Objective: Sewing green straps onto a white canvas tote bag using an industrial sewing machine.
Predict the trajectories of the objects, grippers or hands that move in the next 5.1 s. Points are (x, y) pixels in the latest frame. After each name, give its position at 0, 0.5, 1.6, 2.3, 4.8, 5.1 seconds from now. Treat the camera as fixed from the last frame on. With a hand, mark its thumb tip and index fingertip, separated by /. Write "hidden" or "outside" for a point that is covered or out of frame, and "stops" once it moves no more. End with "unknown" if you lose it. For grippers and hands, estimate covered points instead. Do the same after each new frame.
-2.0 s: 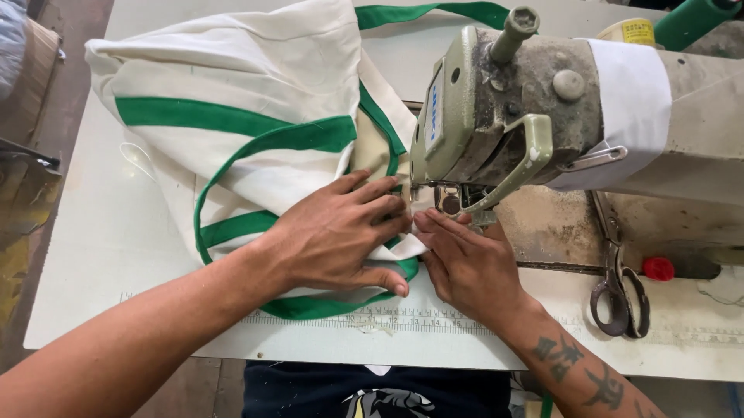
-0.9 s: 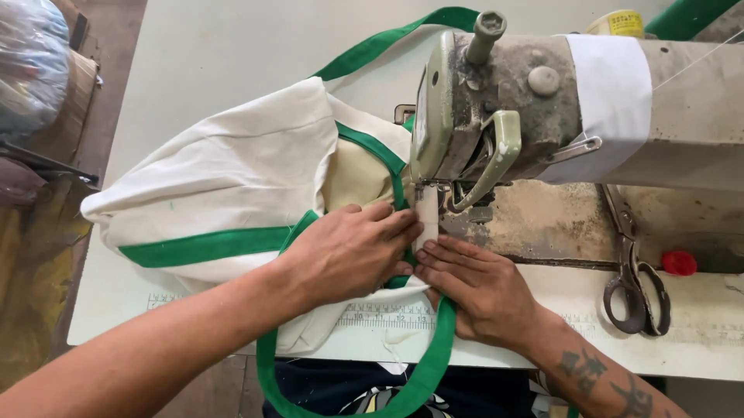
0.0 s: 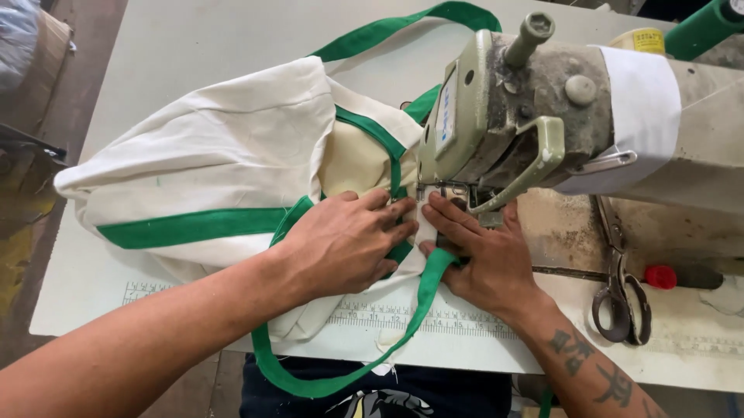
white canvas tote bag with green straps: (250, 186) (257, 224) (267, 220) (263, 199) (170, 261) (174, 267)
left hand: (393, 267)/(413, 225) (392, 333)/(394, 332) (386, 277)/(401, 261) (388, 237)/(391, 231) (342, 319)/(346, 242) (385, 245)/(371, 242)
right hand: (426, 249)/(424, 209) (442, 321)/(427, 299) (428, 285)/(418, 277) (460, 231)/(442, 217) (648, 271)/(647, 266) (544, 192)/(603, 184)

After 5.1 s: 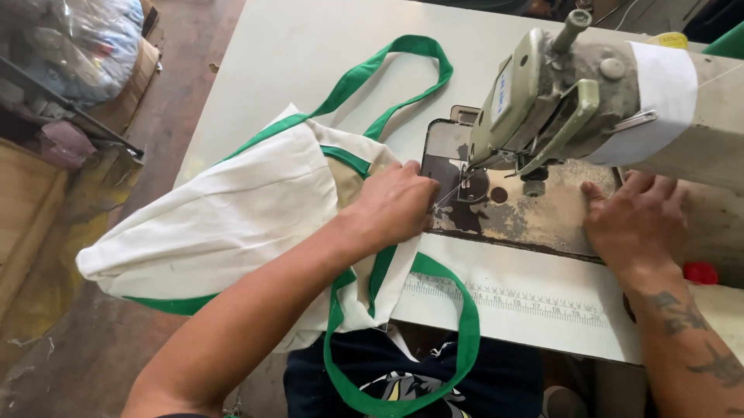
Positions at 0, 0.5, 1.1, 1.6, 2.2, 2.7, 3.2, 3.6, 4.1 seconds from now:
white canvas tote bag with green straps: (262, 221) (247, 227) (255, 227) (225, 242) (287, 364) (281, 388) outside outside (276, 398)
large metal scissors: (625, 238) (622, 256) (514, 279) (473, 333) (430, 350) (461, 330) (557, 265) stops
left hand: (435, 218)/(423, 215) (427, 210)/(413, 218) (428, 209)/(422, 215) (363, 244)/(376, 220) (300, 401)/(304, 379) (277, 405)/(283, 399) outside (226, 322)/(225, 324) (272, 305)/(248, 311)
right hand: (582, 187)/(640, 182) (595, 187)/(631, 184) (461, 264)/(473, 261) (449, 335)/(469, 334) (420, 380)/(453, 369) (471, 343)/(476, 337) unknown

